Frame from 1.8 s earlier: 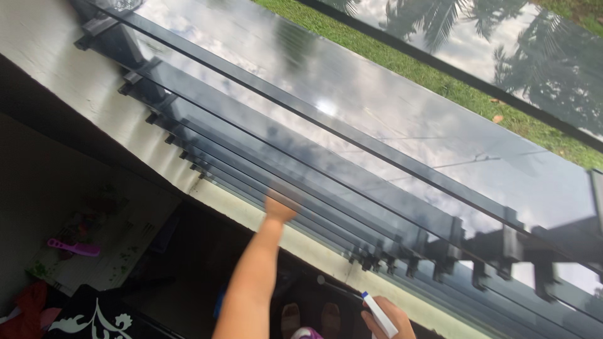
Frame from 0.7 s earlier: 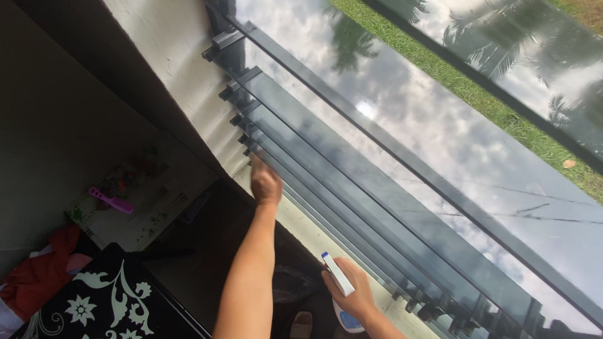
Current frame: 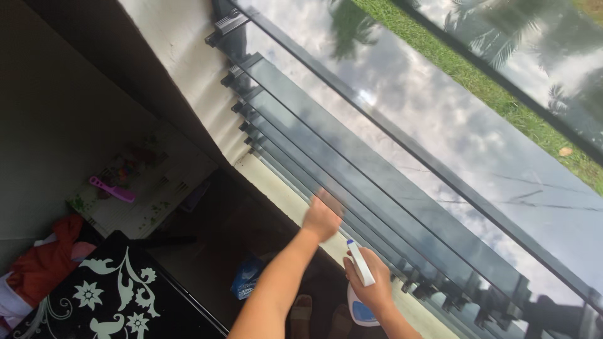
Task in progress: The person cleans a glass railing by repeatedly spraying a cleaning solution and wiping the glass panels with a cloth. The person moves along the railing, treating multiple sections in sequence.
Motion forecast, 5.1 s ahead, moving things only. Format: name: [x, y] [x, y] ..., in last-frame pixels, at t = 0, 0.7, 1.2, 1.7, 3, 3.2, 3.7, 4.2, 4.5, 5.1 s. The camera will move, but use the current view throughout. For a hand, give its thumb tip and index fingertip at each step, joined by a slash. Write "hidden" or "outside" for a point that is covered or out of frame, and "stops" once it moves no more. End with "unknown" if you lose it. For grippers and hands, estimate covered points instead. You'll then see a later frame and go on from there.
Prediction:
white spray bottle with blue label: [362, 292] [394, 322] outside outside outside outside outside outside [386, 318] [388, 338]
beige cleaning cloth: [329, 201] [298, 222] [346, 242] [413, 273] [417, 279] [343, 216] [401, 265] [283, 173] [367, 246] [282, 159]
left hand: [339, 212]/[337, 202] [291, 204]/[295, 205] [351, 249]/[347, 234] [408, 286]/[418, 276] [414, 288]/[421, 277] [356, 232]/[358, 212] [407, 278]/[405, 260] [293, 178]/[281, 158] [369, 253]/[370, 235] [296, 171]/[282, 149]
right hand: [345, 259]/[348, 254] [386, 279]/[387, 280] [408, 313]/[409, 310] [428, 337]/[430, 331] outside outside/[464, 338] [420, 336]/[424, 326] [380, 317]/[385, 309] [373, 294]/[375, 284] [371, 314]/[373, 305]

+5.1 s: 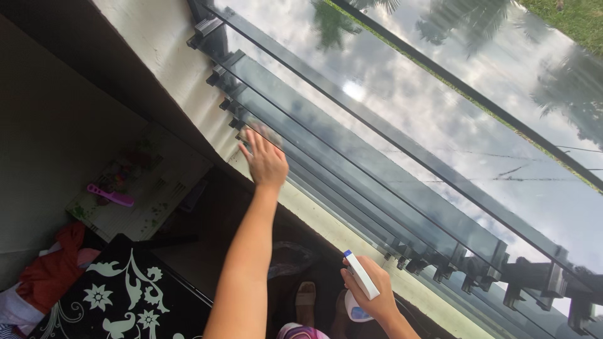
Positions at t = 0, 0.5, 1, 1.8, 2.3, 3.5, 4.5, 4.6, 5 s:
white spray bottle with blue label: [359, 292] [359, 303] [344, 280] [323, 251] [364, 268] outside outside outside outside
beige cleaning cloth: [263, 137] [337, 202] [275, 159] [272, 183] [231, 216] [341, 308] [426, 310] [428, 306] [437, 298]
left hand: [276, 147]/[263, 127] [339, 215]/[338, 206] [286, 172]/[279, 154] [271, 190]/[273, 180] [224, 217]/[231, 209] [320, 307]/[334, 286] [419, 319]/[414, 300] [423, 315]/[418, 297] [440, 309]/[431, 292]
right hand: [344, 271]/[346, 263] [343, 279]/[345, 271] [329, 265]/[332, 254] [307, 245]/[314, 226] [362, 250]/[367, 232] outside outside outside outside

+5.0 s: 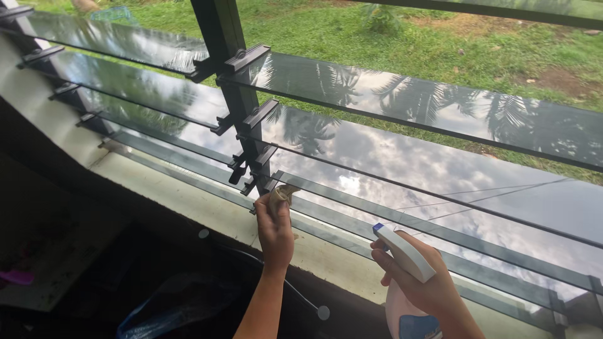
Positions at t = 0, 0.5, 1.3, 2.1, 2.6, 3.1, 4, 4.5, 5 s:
white spray bottle with blue label: [410, 301] [411, 311] outside outside outside outside [438, 321] [444, 321] [497, 335]
beige cleaning cloth: [282, 197] [275, 182] [397, 217] [556, 264] [317, 185] [376, 203] [313, 189] [307, 197] [331, 192]
left hand: [282, 202]/[279, 197] [283, 184]/[284, 190] [411, 216]/[408, 211] [553, 266]/[545, 267] [338, 189]/[321, 188] [391, 210]/[387, 212] [316, 193]/[298, 176] [315, 205]/[303, 188] [351, 189]/[341, 173]
right hand: [375, 255]/[373, 247] [374, 252]/[378, 256] [522, 291]/[523, 290] [578, 320]/[579, 321] [543, 321]/[540, 320] [506, 313]/[509, 312] [398, 280]/[404, 280] [403, 280]/[408, 282] [467, 281]/[468, 278]

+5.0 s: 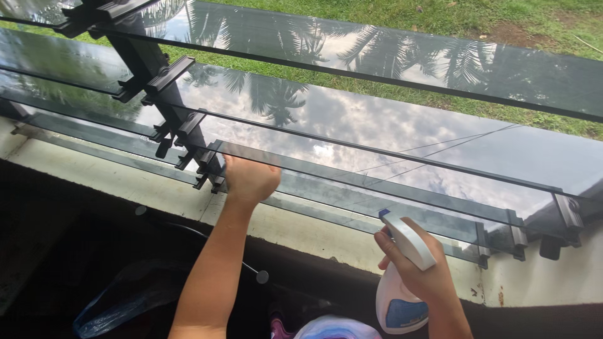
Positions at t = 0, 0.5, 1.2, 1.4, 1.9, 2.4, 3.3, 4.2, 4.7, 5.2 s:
white spray bottle with blue label: [402, 282] [501, 329] [524, 334] [522, 331] [466, 304] [455, 296] [434, 291] [476, 303] [477, 302] [447, 290]
beige cleaning cloth: [259, 165] [484, 215] [502, 215] [506, 216] [323, 176] [362, 187] [383, 195] [472, 189] [433, 198] [227, 160]
left hand: [277, 160]/[269, 145] [487, 214]/[475, 217] [500, 225]/[497, 213] [508, 223]/[502, 213] [333, 178]/[322, 189] [360, 194]/[355, 195] [376, 202]/[376, 197] [477, 201]/[468, 196] [432, 210]/[427, 187] [231, 160]/[234, 149]
right hand: [378, 237]/[382, 234] [493, 262]/[497, 263] [517, 271]/[518, 275] [513, 270]/[514, 272] [444, 251]/[445, 250] [435, 248]/[437, 242] [416, 248]/[419, 244] [473, 251]/[477, 252] [468, 250]/[471, 252] [428, 244]/[432, 245]

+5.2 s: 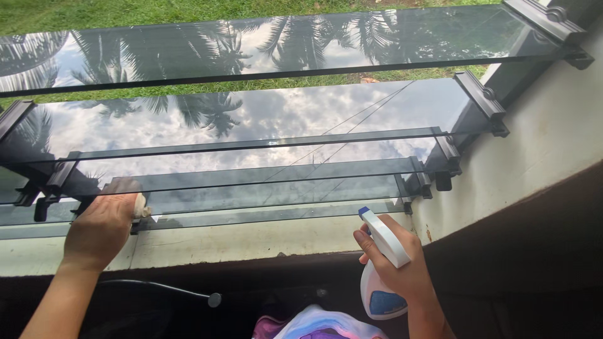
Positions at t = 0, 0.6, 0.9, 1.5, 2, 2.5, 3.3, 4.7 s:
white spray bottle with blue label: [383, 273] [397, 281] [355, 286] [271, 283] [214, 292] [231, 292] [363, 287] [370, 268]
beige cleaning cloth: [139, 206] [362, 197] [187, 208] [120, 281] [113, 277] [126, 257] [233, 229] [209, 204]
left hand: [144, 205]/[145, 192] [350, 198]/[353, 179] [185, 210]/[182, 188] [93, 281]/[107, 258] [85, 277]/[106, 255] [118, 255]/[142, 250] [237, 224]/[242, 225] [233, 201]/[215, 190]
right hand: [358, 235]/[362, 233] [374, 241]/[378, 237] [311, 256]/[314, 244] [222, 249]/[233, 248] [151, 266]/[171, 260] [177, 259]/[198, 257] [344, 227]/[349, 228] [339, 229]/[342, 229]

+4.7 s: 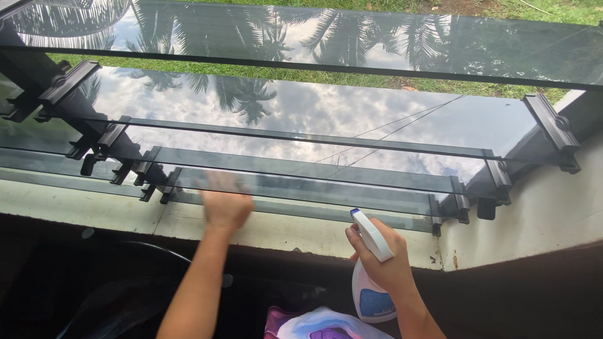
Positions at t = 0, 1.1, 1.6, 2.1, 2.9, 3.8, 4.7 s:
white spray bottle with blue label: [374, 276] [340, 281] [278, 275] [268, 280] [391, 288] [393, 278] [414, 296]
beige cleaning cloth: [224, 185] [204, 189] [189, 196] [180, 199] [324, 209] [302, 205] [354, 206]
left hand: [248, 186]/[232, 172] [222, 200]/[211, 177] [203, 202]/[189, 179] [185, 205]/[164, 186] [366, 208]/[361, 191] [336, 199]/[333, 192] [395, 207]/[392, 191]
right hand: [348, 231]/[352, 231] [307, 244]/[312, 240] [243, 244]/[250, 240] [232, 251]/[241, 247] [377, 239]/[381, 235] [378, 235]/[381, 232] [395, 243]/[396, 240]

